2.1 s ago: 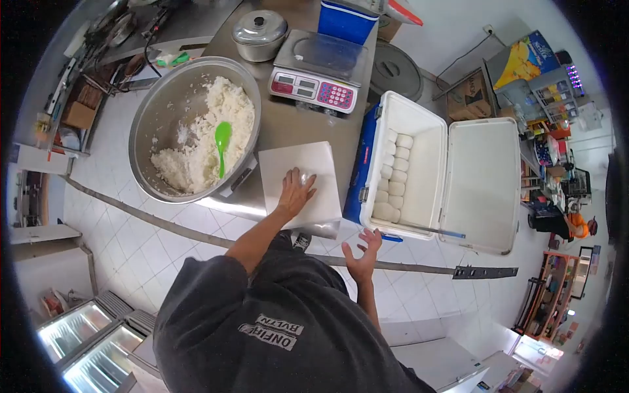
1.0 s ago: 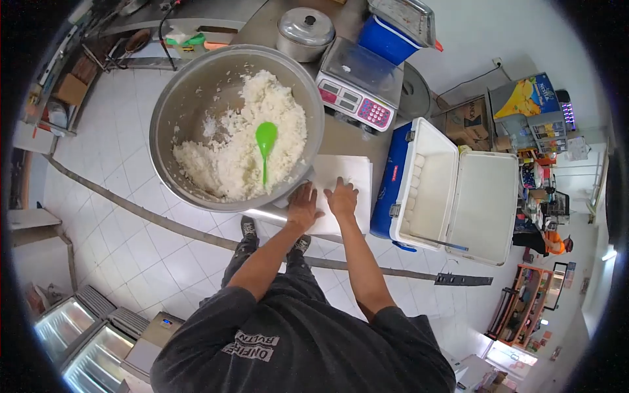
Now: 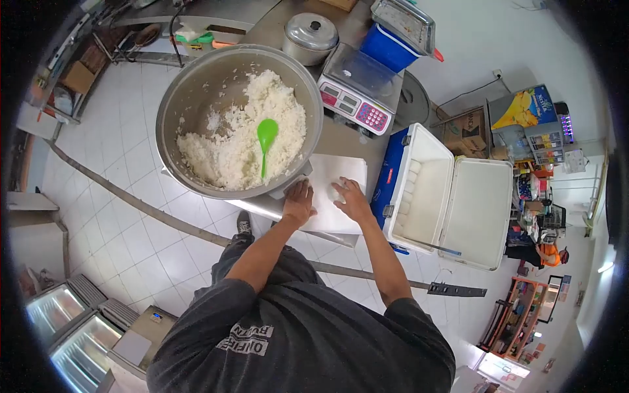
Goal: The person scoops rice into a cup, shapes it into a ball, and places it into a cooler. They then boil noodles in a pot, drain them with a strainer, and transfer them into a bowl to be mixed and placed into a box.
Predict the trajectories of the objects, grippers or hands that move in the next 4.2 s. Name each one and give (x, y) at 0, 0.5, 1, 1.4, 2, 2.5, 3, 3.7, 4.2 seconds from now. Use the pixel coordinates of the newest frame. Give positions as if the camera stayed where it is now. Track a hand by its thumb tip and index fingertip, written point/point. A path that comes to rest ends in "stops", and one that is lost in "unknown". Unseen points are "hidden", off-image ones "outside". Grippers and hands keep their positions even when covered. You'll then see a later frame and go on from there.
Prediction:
green rice paddle: (266, 140) (266, 140) (266, 131) (272, 120) (266, 85) (233, 113) (216, 139) (213, 145) (230, 170)
small white cup: hidden (319, 225) (176, 225) (131, 187) (150, 135) stops
left hand: (316, 210)/(309, 183) (308, 213)/(320, 210) (155, 210)/(179, 203) (114, 180)/(128, 176) (156, 129)/(156, 121) (158, 130)/(158, 122) (158, 131)/(158, 124) (155, 128)/(156, 120) (157, 130)/(154, 120)
right hand: (337, 202)/(334, 182) (325, 233)/(321, 208) (263, 148)/(265, 143) (276, 127)/(284, 117) (263, 88)/(273, 87) (235, 118)/(243, 120) (220, 141)/(224, 140) (219, 141)/(224, 142) (232, 166)/(239, 166)

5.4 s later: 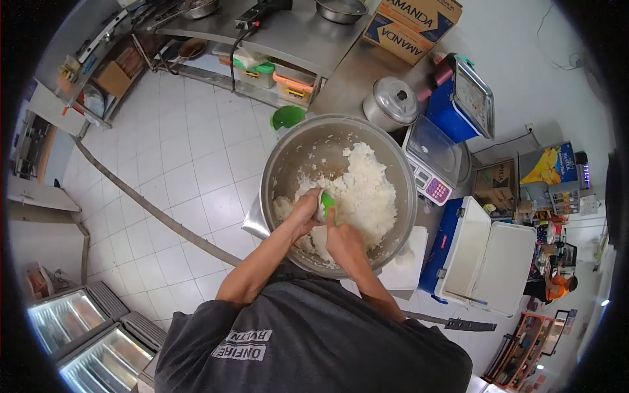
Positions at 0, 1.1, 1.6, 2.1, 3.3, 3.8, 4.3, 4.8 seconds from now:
green rice paddle: (328, 203) (329, 201) (321, 201) (341, 235) stops
small white cup: (318, 205) (320, 205) (305, 198) (330, 231) (405, 202) stops
white rice ball: hidden (321, 204) (307, 196) (331, 229) (405, 202) stops
left hand: (318, 185)/(328, 188) (318, 185)/(329, 187) (294, 179)/(310, 181) (317, 214)/(339, 214) (387, 281)/(390, 268) (393, 277)/(396, 269) (401, 286)/(400, 275) (399, 263)/(400, 261)
right hand: (334, 231)/(335, 208) (337, 215)/(332, 204) (327, 224)/(324, 211) (325, 265)/(364, 220) (434, 217)/(433, 215) (417, 275)/(418, 274) (410, 277)/(410, 276) (419, 270)/(419, 261)

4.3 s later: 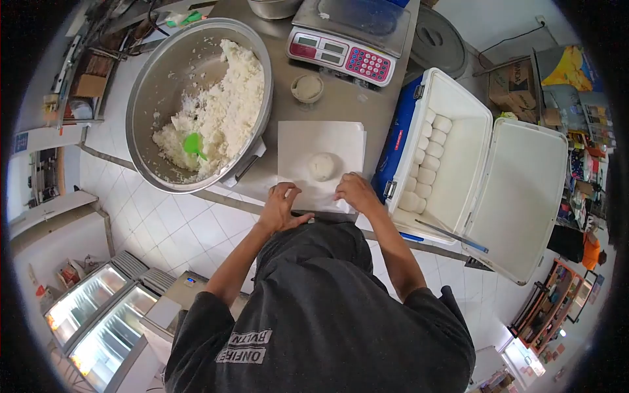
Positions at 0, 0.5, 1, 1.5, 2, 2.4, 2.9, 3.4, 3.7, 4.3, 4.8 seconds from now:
white wrapping paper sheet: (320, 166) (320, 160) (322, 157) (324, 158) (324, 171) (323, 169) (326, 167) (320, 173) (328, 178) (418, 187) (395, 183)
white rice ball: (322, 166) (322, 166) (323, 163) (322, 164) (322, 173) (323, 169) (326, 167) (320, 173) (328, 178) (418, 187) (395, 183)
left hand: (306, 206)/(301, 189) (296, 172)/(299, 169) (321, 184)/(325, 169) (321, 180)/(322, 166) (317, 188)/(323, 176) (304, 176)/(306, 167) (307, 155)/(309, 151) (303, 179)/(304, 160) (308, 171)/(316, 172) (415, 183)/(407, 168) (341, 196)/(332, 186)
right hand: (339, 194)/(341, 192) (338, 181)/(339, 168) (342, 144)/(344, 137) (330, 146)/(331, 140) (331, 179)/(331, 170) (337, 186)/(340, 176) (341, 169)/(344, 160) (304, 168)/(331, 162) (312, 177)/(333, 167) (437, 196)/(448, 178) (410, 183)/(408, 171)

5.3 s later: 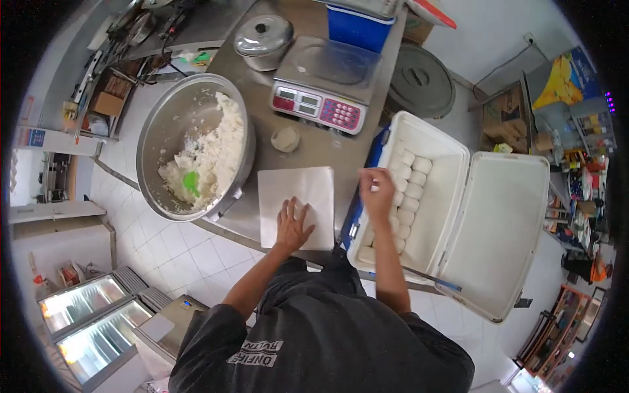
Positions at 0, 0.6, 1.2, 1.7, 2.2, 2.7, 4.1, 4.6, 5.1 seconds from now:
green rice paddle: (192, 183) (192, 183) (192, 183) (192, 183) (188, 177) (192, 173) (185, 182) (199, 193) (178, 156)
small white cup: (285, 139) (283, 187) (298, 202) (220, 248) (155, 210) (145, 190) (147, 180) (148, 180) (175, 169)
stack of white wrapping papers: (296, 207) (287, 217) stops
white rice ball: (285, 138) (281, 184) hidden hidden hidden hidden hidden hidden hidden
left hand: (312, 223)/(307, 201) (261, 176)/(282, 181) (307, 214)/(302, 196) (204, 239)/(214, 238) (137, 207)/(147, 204) (127, 185)/(138, 181) (139, 176)/(137, 171) (137, 176)/(137, 171) (150, 159)/(163, 157)
right hand: (361, 172)/(363, 172) (264, 193)/(300, 163) (317, 274)/(348, 262) (210, 226)/(214, 222) (185, 173)/(188, 174) (188, 170)/(192, 169) (178, 181)/(186, 182) (193, 185)/(194, 192) (168, 158)/(170, 158)

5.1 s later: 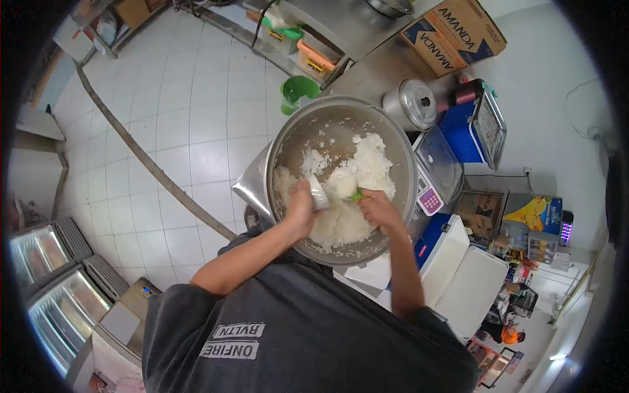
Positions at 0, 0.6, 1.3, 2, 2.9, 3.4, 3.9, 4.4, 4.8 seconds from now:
green rice paddle: (354, 196) (342, 186) (343, 189) (320, 209) (346, 182) (366, 180) (376, 178) (294, 210) (306, 226)
small white cup: (314, 193) (332, 183) (332, 184) (310, 156) (305, 172) (327, 172) (333, 172) (296, 162) (292, 175)
left hand: (305, 173)/(310, 174) (329, 161)/(338, 169) (331, 162)/(343, 168) (298, 136)/(315, 136) (290, 153)/(309, 154) (320, 149)/(336, 154) (324, 151)/(342, 153) (280, 136)/(299, 135) (278, 152)/(296, 152)
right hand: (358, 200)/(352, 197) (350, 211)/(357, 195) (359, 210)/(355, 193) (345, 215)/(340, 201) (362, 200)/(351, 182) (378, 196)/(385, 181) (381, 195)/(389, 178) (317, 213)/(316, 211) (325, 223)/(312, 218)

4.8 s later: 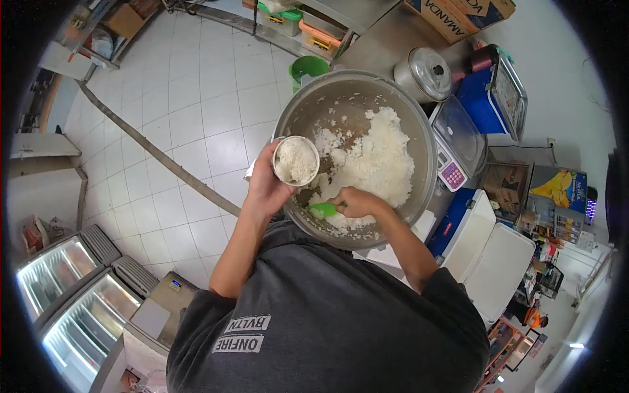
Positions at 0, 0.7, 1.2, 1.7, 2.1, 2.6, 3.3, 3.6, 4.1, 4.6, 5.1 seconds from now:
green rice paddle: (324, 209) (343, 159) (386, 154) (339, 163) (333, 167) (334, 165) (337, 176) stops
small white cup: (296, 161) (325, 155) (336, 151) (330, 161) (323, 165) (324, 176) (405, 227) (454, 212) (425, 182) stops
left hand: (278, 139)/(297, 136) (312, 138)/(331, 136) (321, 133)/(345, 129) (323, 142)/(338, 144) (318, 146)/(335, 149) (320, 152)/(336, 154) (386, 208)/(403, 213) (438, 250)/(434, 243) (401, 253)/(394, 247) (400, 259)/(402, 250) (406, 238)/(408, 236)
right hand: (341, 206)/(327, 202) (356, 189)/(357, 163) (390, 182)/(411, 157) (343, 192)/(344, 169) (338, 202)/(336, 175) (346, 193)/(339, 183) (395, 243)/(438, 216) (447, 217)/(470, 208) (439, 222)/(446, 213) (406, 250)/(408, 250) (421, 253)/(424, 246)

